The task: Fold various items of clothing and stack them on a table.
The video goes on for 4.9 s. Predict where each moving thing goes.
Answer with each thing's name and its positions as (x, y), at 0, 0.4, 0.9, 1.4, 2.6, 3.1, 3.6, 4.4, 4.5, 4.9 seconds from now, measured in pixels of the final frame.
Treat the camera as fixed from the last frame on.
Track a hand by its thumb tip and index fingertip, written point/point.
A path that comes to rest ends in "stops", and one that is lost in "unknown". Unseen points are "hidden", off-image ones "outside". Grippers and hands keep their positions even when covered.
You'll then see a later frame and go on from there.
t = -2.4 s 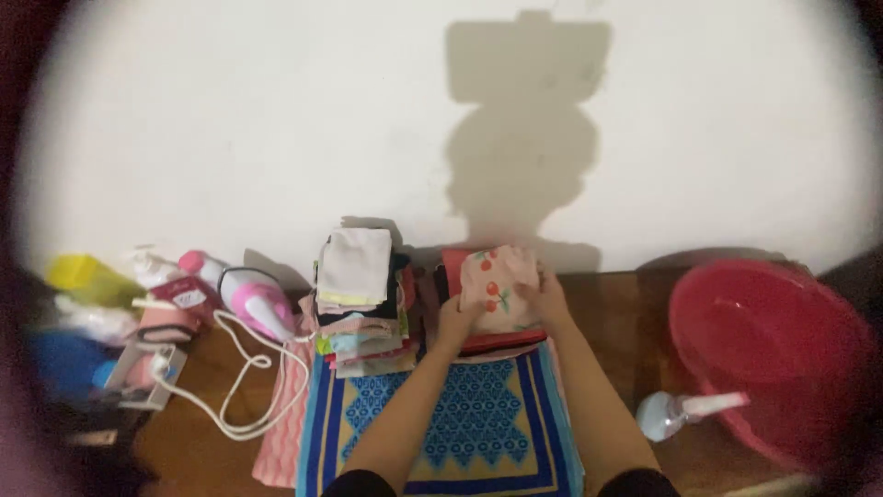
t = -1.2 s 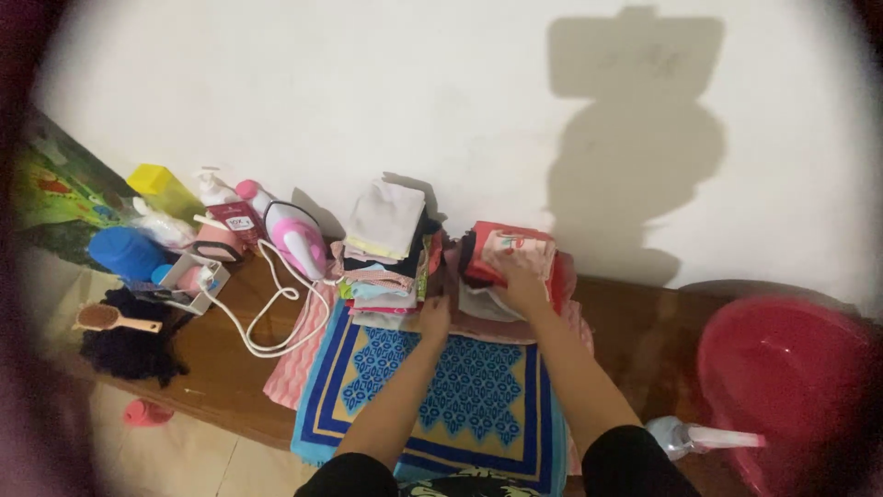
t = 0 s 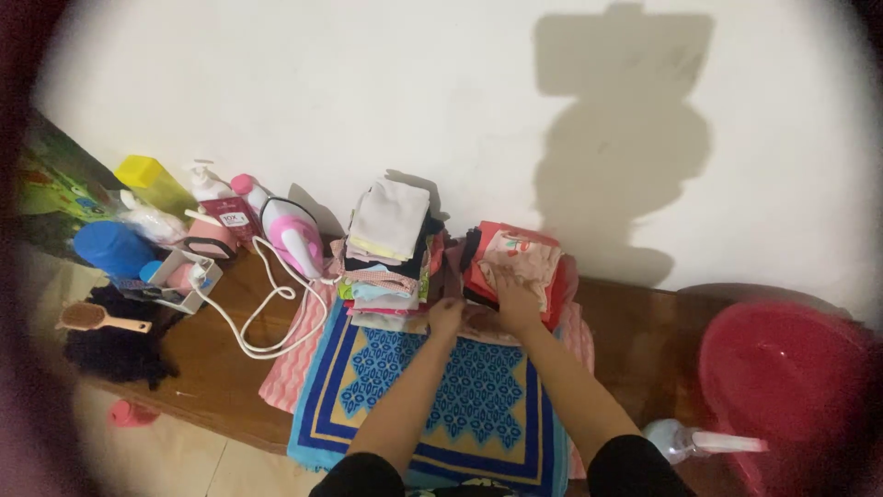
white-topped stack of folded clothes: (388, 246) (388, 246) (388, 246) (388, 246) (397, 255) (401, 236) (404, 245) stops
left hand: (462, 301)/(464, 303) (460, 329)/(465, 320) (466, 342)/(464, 324) (454, 302)/(458, 296) (370, 292)/(353, 277) (379, 280)/(361, 260) (382, 272)/(360, 260) (387, 282)/(374, 262) (387, 289)/(368, 263) (380, 290)/(362, 261)
right hand: (484, 304)/(495, 262) (498, 295)/(503, 257) (490, 299)/(491, 255) (475, 308)/(485, 245) (380, 269)/(371, 204) (390, 235)/(401, 183) (396, 246)/(385, 197) (383, 251)/(386, 193) (383, 253)/(391, 194) (393, 243)/(396, 200)

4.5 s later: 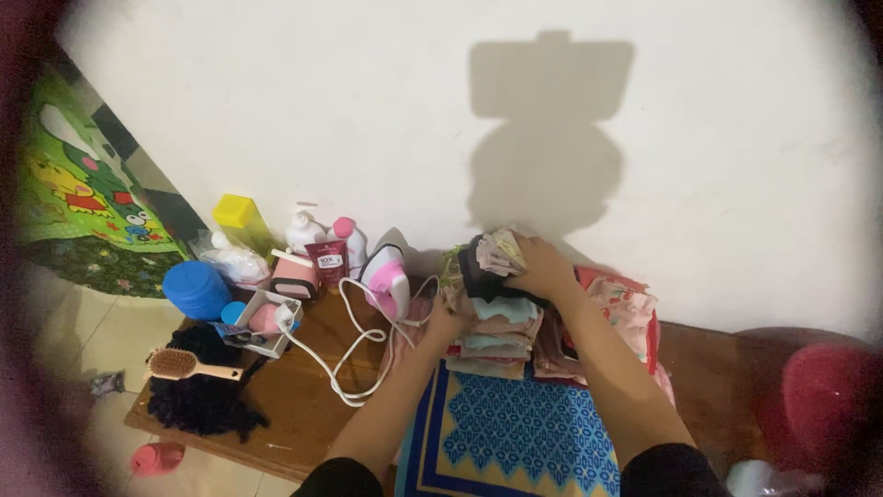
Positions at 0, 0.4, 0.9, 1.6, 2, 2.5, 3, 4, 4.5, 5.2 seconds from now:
white-topped stack of folded clothes: (497, 279) (498, 279) (501, 278) (489, 271) (483, 264) (497, 260) (494, 260) (492, 258) (492, 267) (480, 270)
left hand: (476, 319)/(450, 292) (479, 321)/(452, 290) (475, 322)/(470, 288) (454, 311)/(443, 307) (468, 325)/(457, 317) (471, 304)/(474, 299) (474, 321)/(464, 318) (494, 313)/(475, 317) (476, 281)/(495, 274) (483, 268)/(466, 298)
right hand: (506, 287)/(513, 228) (513, 277)/(513, 234) (507, 271)/(512, 246) (496, 297)/(500, 228) (500, 288)/(504, 218) (497, 314)/(501, 227) (507, 297)/(505, 214) (504, 286)/(484, 247) (510, 318)/(529, 278) (495, 341)/(489, 347)

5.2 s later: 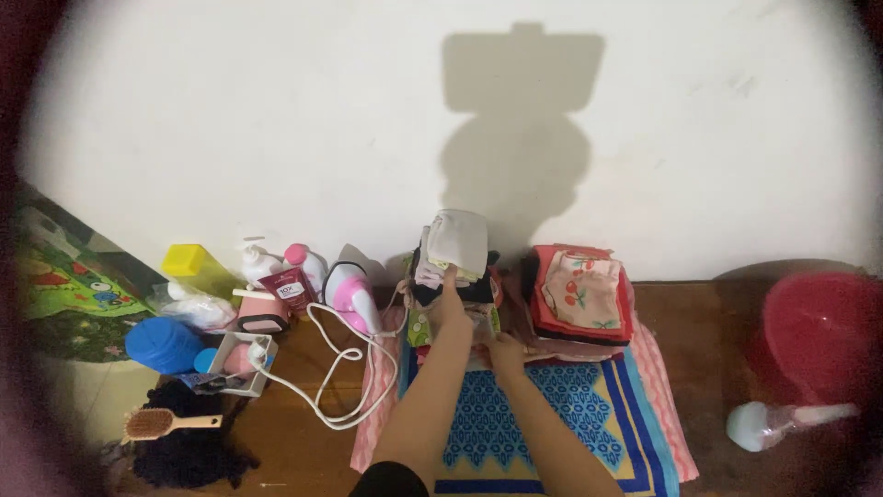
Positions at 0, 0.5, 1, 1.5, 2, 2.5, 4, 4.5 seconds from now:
grey shirt: (481, 329) (483, 341) (497, 355) (504, 374) (514, 389) (514, 389) (519, 369) (504, 378)
white-topped stack of folded clothes: (454, 268) (450, 270) (449, 277) (432, 270) (447, 278) (449, 277) (447, 259) (447, 259)
left hand: (451, 266)/(446, 298) (443, 277)/(451, 277) (447, 284)/(450, 285) (435, 275)/(400, 315) (446, 282)/(413, 263) (445, 292)/(423, 272) (473, 371)/(492, 372) (454, 367)/(473, 377)
right hand: (484, 334)/(480, 341) (494, 343)/(498, 349) (511, 347)/(499, 334) (534, 374)/(524, 372) (487, 277)/(491, 263) (429, 253)/(436, 234) (498, 382)/(510, 378) (519, 368)/(516, 364)

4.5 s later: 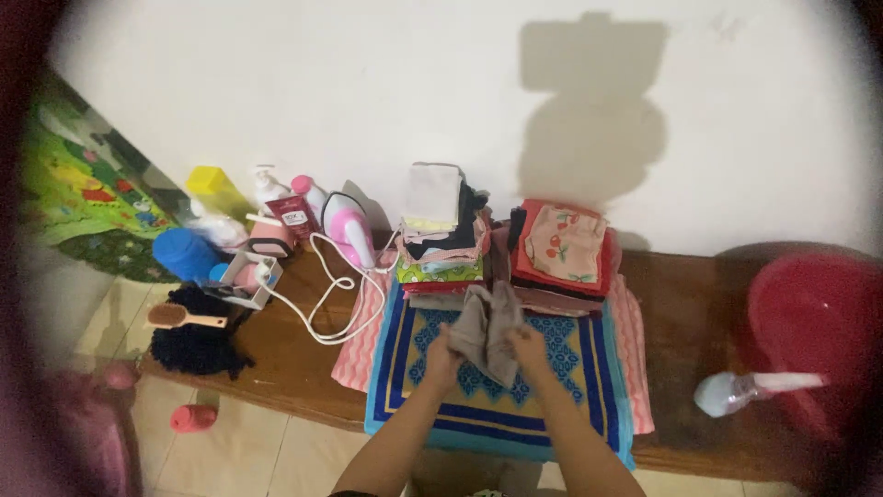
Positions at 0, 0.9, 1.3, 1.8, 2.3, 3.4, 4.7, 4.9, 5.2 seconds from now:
grey shirt: (487, 335) (503, 356) (511, 361) (512, 338) (504, 347) (512, 345) (525, 357) (527, 354) (532, 354)
left hand: (444, 321)/(462, 334) (434, 345)/(413, 326) (467, 359)/(469, 354) (434, 345)/(405, 345) (426, 357)/(406, 328) (426, 397)/(430, 364) (431, 324)/(420, 322) (431, 323)/(422, 317) (439, 332)/(430, 318)
right hand: (507, 330)/(506, 328) (571, 362)/(605, 340) (575, 340)/(569, 335) (557, 395)/(552, 366) (562, 384)/(561, 375) (566, 401)/(564, 362) (434, 310)/(435, 303) (430, 312)/(436, 306) (451, 309)/(447, 298)

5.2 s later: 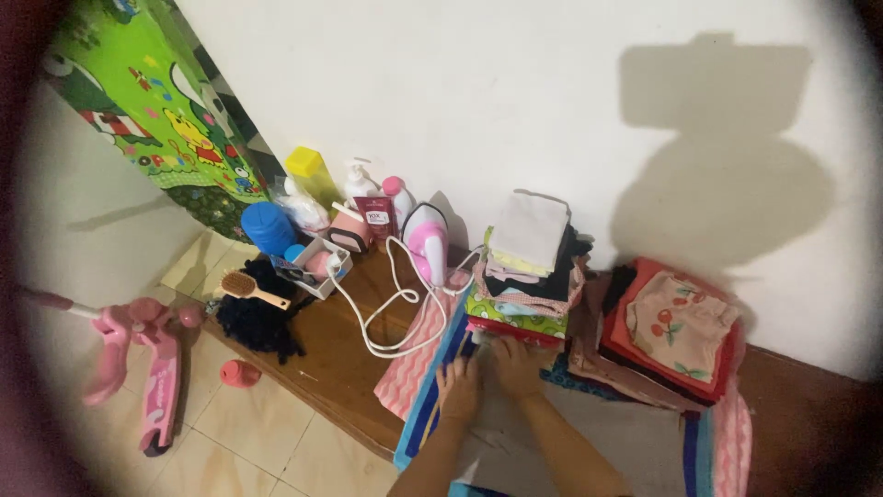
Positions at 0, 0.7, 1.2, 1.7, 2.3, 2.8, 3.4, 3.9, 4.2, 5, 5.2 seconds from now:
grey shirt: (579, 435) (539, 438) (536, 426) (538, 427) (563, 425) (570, 426) (538, 420) (539, 431) stops
left hand: (479, 374)/(472, 356) (468, 351)/(447, 334) (446, 386)/(438, 385) (469, 375)/(461, 362) (466, 380)/(451, 375) (487, 380)/(482, 368) (494, 406)/(473, 356) (557, 432)/(566, 417) (559, 424)/(569, 414) (551, 427)/(560, 418) (562, 438)/(558, 429)
right hand: (497, 354)/(495, 340) (620, 416)/(623, 393) (639, 443)/(633, 430) (609, 408)/(622, 413) (502, 425)/(500, 406) (499, 398)/(497, 379) (591, 424)/(616, 400) (656, 425)/(674, 426) (641, 431)/(646, 437) (641, 423)/(661, 403) (642, 430)/(664, 408)

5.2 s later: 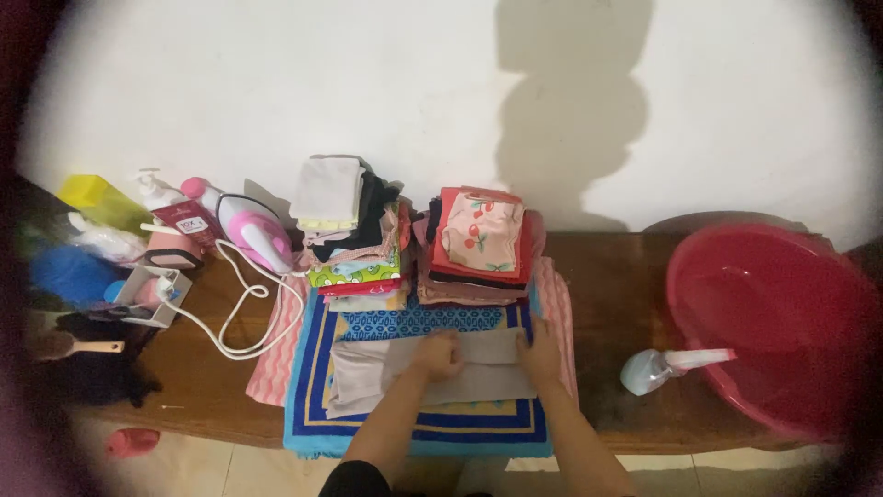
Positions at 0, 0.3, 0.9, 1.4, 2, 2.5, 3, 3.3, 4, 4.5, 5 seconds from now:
grey shirt: (430, 370) (429, 372) (450, 367) (445, 350) (430, 352) (424, 356) (409, 364) (419, 360) (406, 363) (423, 362) (406, 362)
left hand: (458, 367)/(453, 360) (470, 356)/(464, 343) (359, 336)/(349, 337) (364, 339)/(354, 344) (346, 338)/(347, 321) (360, 372)/(365, 339) (449, 391)/(464, 347) (474, 393)/(478, 345) (468, 388)/(478, 355) (477, 389)/(490, 348) (454, 319)/(463, 335)
right hand: (517, 335)/(530, 311) (489, 346)/(486, 331) (407, 355)/(409, 340) (411, 349)/(432, 345) (394, 351)/(410, 339) (371, 360)/(383, 332) (493, 349)/(515, 348) (499, 348)/(516, 350) (476, 346)/(485, 337) (529, 337)/(521, 340) (462, 353)/(476, 339)

